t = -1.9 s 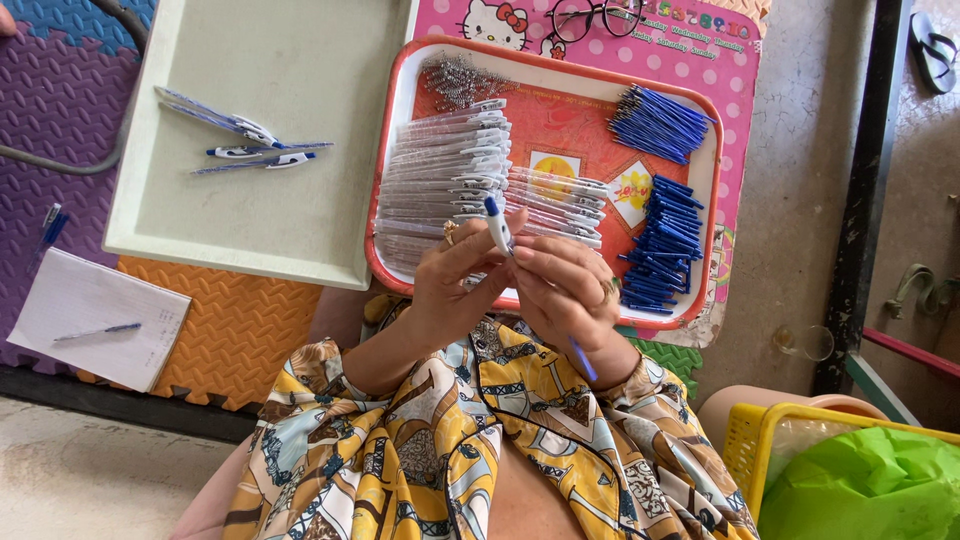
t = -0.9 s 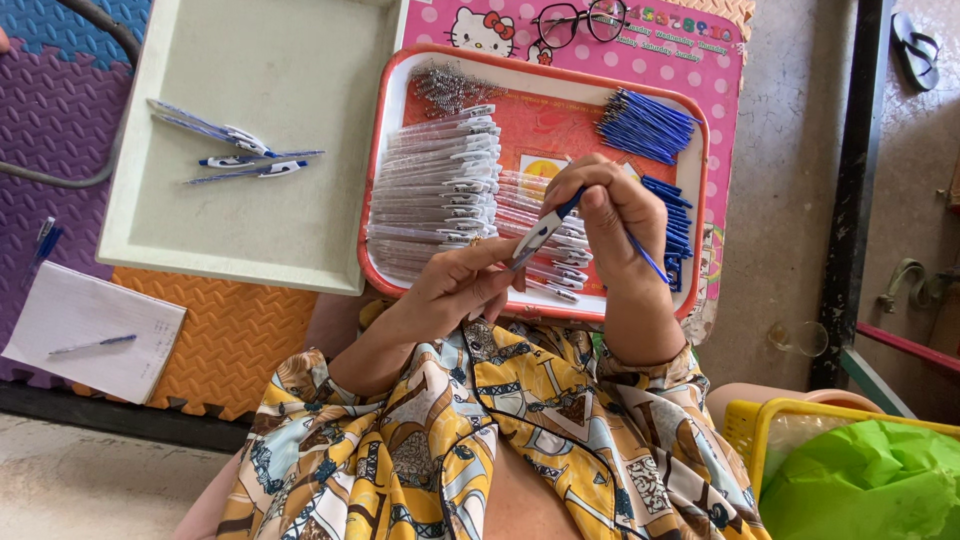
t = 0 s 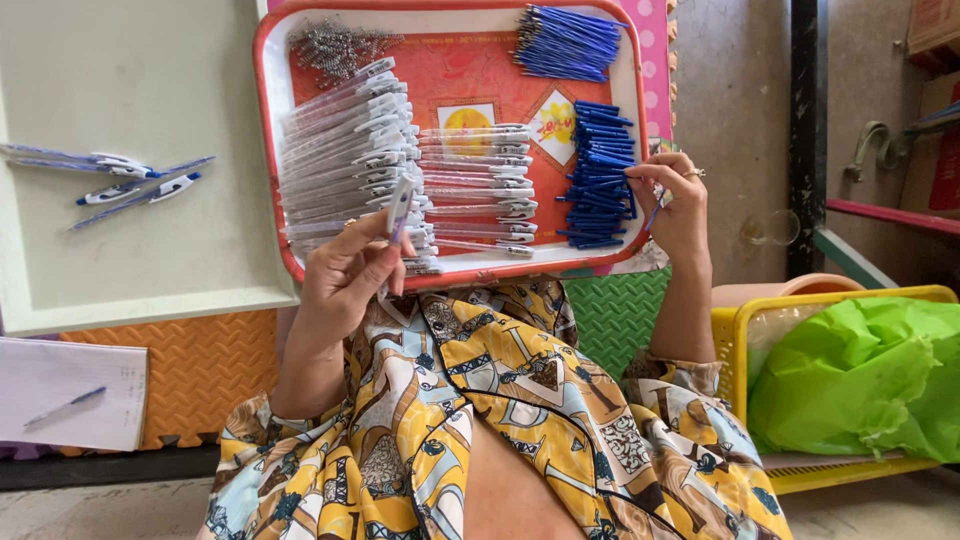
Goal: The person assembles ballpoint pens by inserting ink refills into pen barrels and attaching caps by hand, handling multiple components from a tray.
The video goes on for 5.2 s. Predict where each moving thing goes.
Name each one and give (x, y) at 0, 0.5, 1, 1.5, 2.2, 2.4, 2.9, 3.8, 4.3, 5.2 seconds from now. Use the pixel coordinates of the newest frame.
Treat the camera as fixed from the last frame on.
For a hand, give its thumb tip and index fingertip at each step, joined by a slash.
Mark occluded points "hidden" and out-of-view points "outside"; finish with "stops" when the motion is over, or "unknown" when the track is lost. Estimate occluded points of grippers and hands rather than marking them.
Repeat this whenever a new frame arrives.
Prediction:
blue ink refill: (660, 202) (638, 202) (646, 211) (546, 222) (508, 257) (516, 255) (530, 269) (608, 64) (539, 150) hidden
clear pen with white clip: (399, 218) (390, 211) (411, 219) (422, 212) (354, 190) (289, 183) (414, 243) (317, 60) (430, 113) (469, 124)
clear pen with white clip: (82, 158) (82, 158) (82, 158) (82, 158) (82, 158) (82, 158) (82, 158) (82, 158) (82, 158) (61, 154)
blue ink refill: hidden hidden hidden hidden (446, 231) (445, 225) (453, 236) (585, 44) hidden hidden
left hand: (391, 255)/(402, 208) (384, 249)/(383, 193) (401, 255)/(402, 213) (386, 261)/(412, 201) (366, 204)/(374, 188) (285, 192)/(313, 177) (414, 240)/(416, 239) (303, 10)/(322, 8) (454, 121)/(437, 60) (133, 185)/(137, 156)
right hand: (629, 177)/(627, 169) (603, 181)/(607, 173) (613, 182)/(612, 173) (500, 194)/(490, 185) (450, 240)/(448, 231) (458, 240)/(456, 231) (483, 237)/(477, 233) (594, 52)/(594, 33) (475, 130)/(469, 107) (493, 134)/(484, 104)

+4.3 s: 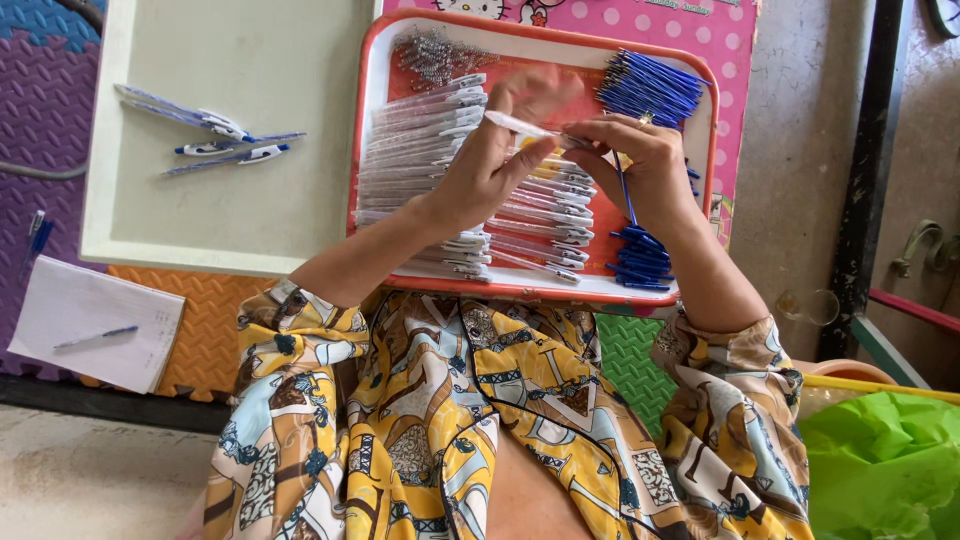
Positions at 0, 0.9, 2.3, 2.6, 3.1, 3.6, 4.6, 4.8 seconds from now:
blue ink refill: (624, 183) hidden (814, 256) (676, 256) (644, 278) (608, 300) (620, 226) (630, 224)
clear pen with white clip: (533, 131) (550, 148) hidden hidden hidden hidden hidden hidden
clear pen with white clip: (186, 111) (179, 108) (246, 141) (475, 183) (506, 210) (524, 240) (545, 247) (548, 241)
blue pen plunger: hidden hidden (172, 79) (445, 126) (513, 141) (531, 199) (581, 217) (589, 204)
left hand: (558, 141)/(556, 85) (234, 146)/(244, 122) (267, 159)/(245, 115) (491, 215)/(479, 140) (504, 242)/(513, 175) (527, 270)/(532, 207) (522, 275)/(546, 231) (519, 267)/(547, 223)
right hand: (567, 154)/(567, 131) (571, 162)/(568, 133) (766, 261)/(748, 256) (635, 249)/(647, 245) (576, 258)/(599, 263) (524, 260)/(550, 266) (572, 230)/(565, 219) (605, 204)/(566, 209)

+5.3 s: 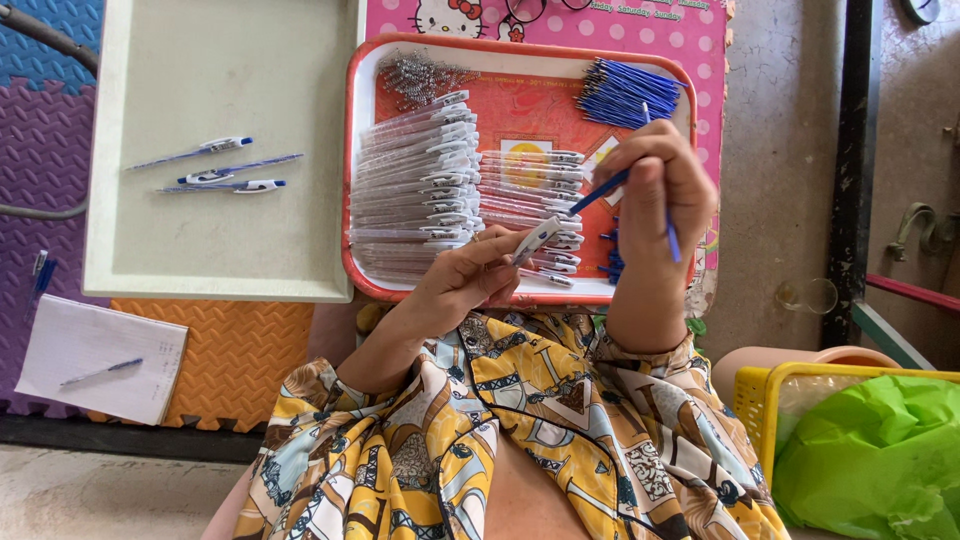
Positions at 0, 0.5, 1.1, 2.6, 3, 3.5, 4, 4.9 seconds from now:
blue ink refill: (665, 202) (723, 219) (713, 220) (578, 274) (578, 279) (644, 250) (669, 121) (654, 108)
clear pen with white clip: (530, 246) (514, 234) (532, 242) (401, 195) (475, 259) (394, 57) (373, 133) (337, 227)
blue pen plunger: (600, 191) (668, 191) hidden hidden hidden hidden hidden hidden
blue ink refill: hidden hidden hidden (530, 241) (515, 256) (601, 225) (638, 91) (628, 87)
left hand: (504, 272)/(529, 232) (498, 260)/(520, 221) (510, 259)/(524, 216) (380, 192)/(375, 179) (490, 261)/(493, 253) (435, 62)/(433, 49) (369, 105)/(389, 68) (319, 206)/(324, 176)
right hand: (658, 160)/(611, 169) (687, 195)/(691, 185) (689, 197)/(690, 182) (542, 248)/(539, 242) (542, 256)/(539, 252) (610, 234)/(611, 228) (660, 109)/(650, 96) (647, 95)/(636, 86)

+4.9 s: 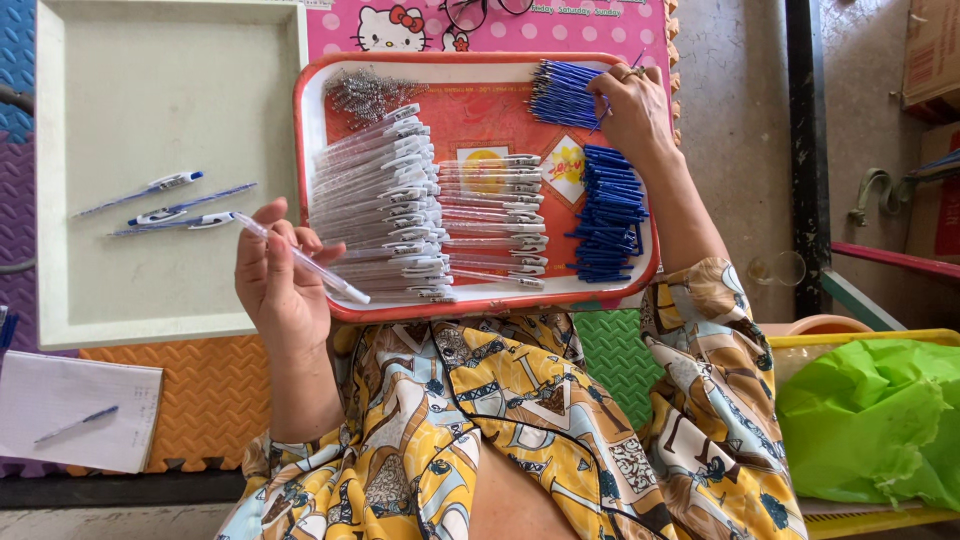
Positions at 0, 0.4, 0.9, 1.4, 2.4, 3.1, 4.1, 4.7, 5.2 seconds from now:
blue ink refill: (609, 105) (597, 161) (568, 242) (545, 222) (581, 228) (604, 292) (538, 369) (561, 245) (519, 182)
clear pen with white clip: (300, 258) (361, 244) (478, 205) (486, 198) hidden hidden hidden hidden hidden
clear pen with white clip: (141, 193) (141, 193) (141, 193) (141, 193) (138, 163) (444, 248) (422, 269) (438, 267) (457, 269)
blue pen plunger: (197, 175) (197, 175) (197, 175) (197, 175) (178, 127) (412, 195) (407, 255) (432, 221) (475, 205)
left hand: (278, 239)/(281, 207) (335, 246)/(331, 226) (336, 254)/(356, 240) (139, 274)/(154, 253) (149, 178)/(142, 141) (465, 275)/(444, 191) (450, 283)/(439, 232) (454, 284)/(451, 231) (461, 288)/(469, 235)
right hand: (600, 94)/(589, 85) (565, 137)/(556, 128) (530, 210)/(522, 197) (520, 214)/(521, 190) (584, 223)/(550, 204) (519, 290)/(548, 287) (454, 297)/(455, 310) (539, 223)/(484, 189) (464, 184)/(462, 192)

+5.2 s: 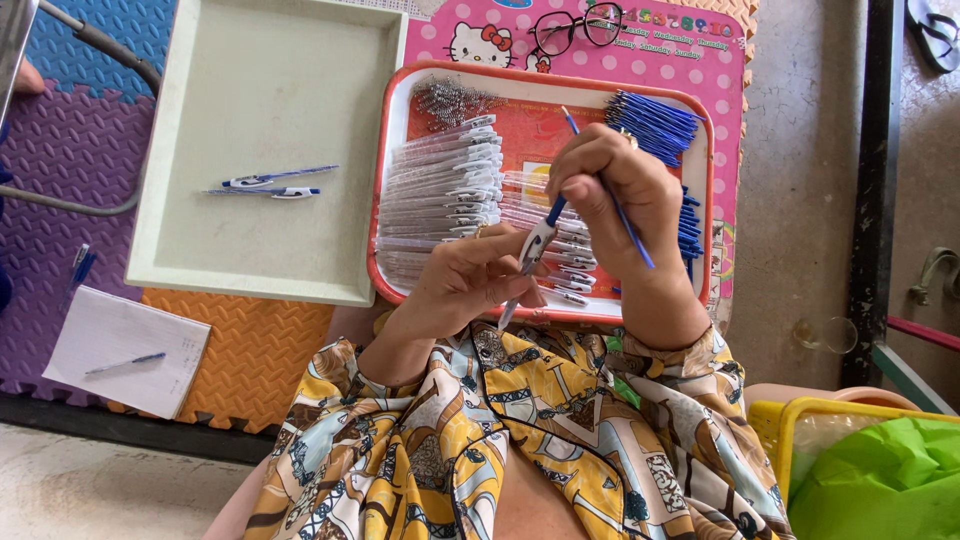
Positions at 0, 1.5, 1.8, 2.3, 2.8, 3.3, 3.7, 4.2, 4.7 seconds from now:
blue ink refill: (609, 189) (719, 244) (725, 236) (651, 262) (575, 287) (574, 277) (582, 272) (589, 295) (700, 152)
clear pen with white clip: (526, 266) (537, 244) (535, 243) (551, 233) (500, 223) (456, 192) (399, 188) (494, 257) (462, 86)
blue pen plunger: (558, 207) (678, 220) hidden hidden hidden hidden hidden hidden hidden
blue ink refill: hidden hidden hidden hidden hidden (524, 244) (532, 241) (539, 264) (661, 133)
left hand: (525, 285)/(542, 236) (527, 270)/(535, 226) (525, 260)/(533, 220) (516, 274)/(521, 216) (519, 216)/(526, 197) (465, 191)/(485, 167) (377, 175)/(408, 151) (499, 262)/(503, 256) (469, 97)/(464, 87)
right hand: (559, 183)/(550, 192) (697, 225)/(696, 218) (698, 215)/(698, 205) (618, 229)/(607, 218) (520, 268)/(518, 256) (528, 257)/(525, 250) (541, 254)/(538, 248) (550, 270)/(546, 264) (680, 132)/(676, 125)

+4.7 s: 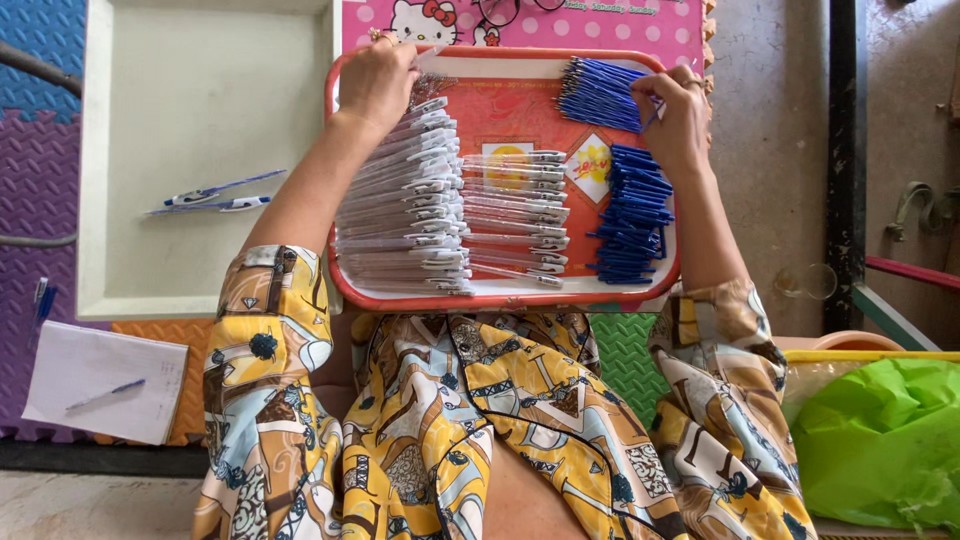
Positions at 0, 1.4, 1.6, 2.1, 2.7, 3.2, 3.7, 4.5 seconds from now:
blue ink refill: (660, 110) (566, 187) (545, 185) (544, 211) (542, 255) (551, 249) (553, 250) (548, 325)
clear pen with white clip: (405, 63) (504, 166) (499, 163) (495, 160) hidden hidden hidden hidden
clear pen with white clip: (222, 187) (222, 187) (222, 187) (218, 181) (355, 259) (487, 254) (451, 229) (464, 256)
left hand: (415, 74)/(408, 64) (139, 214)/(91, 187) (175, 210)/(161, 175) (192, 200)/(220, 169) (404, 257)/(364, 250) (485, 283)/(490, 240) (486, 251)/(471, 212) (452, 264)/(480, 236)
right hand: (638, 90)/(633, 82) (535, 183)/(538, 168) (519, 188)/(514, 148) (528, 178)/(516, 149) (513, 263)/(495, 208) (499, 252)/(493, 228) (527, 252)/(525, 241) (474, 273)/(478, 281)

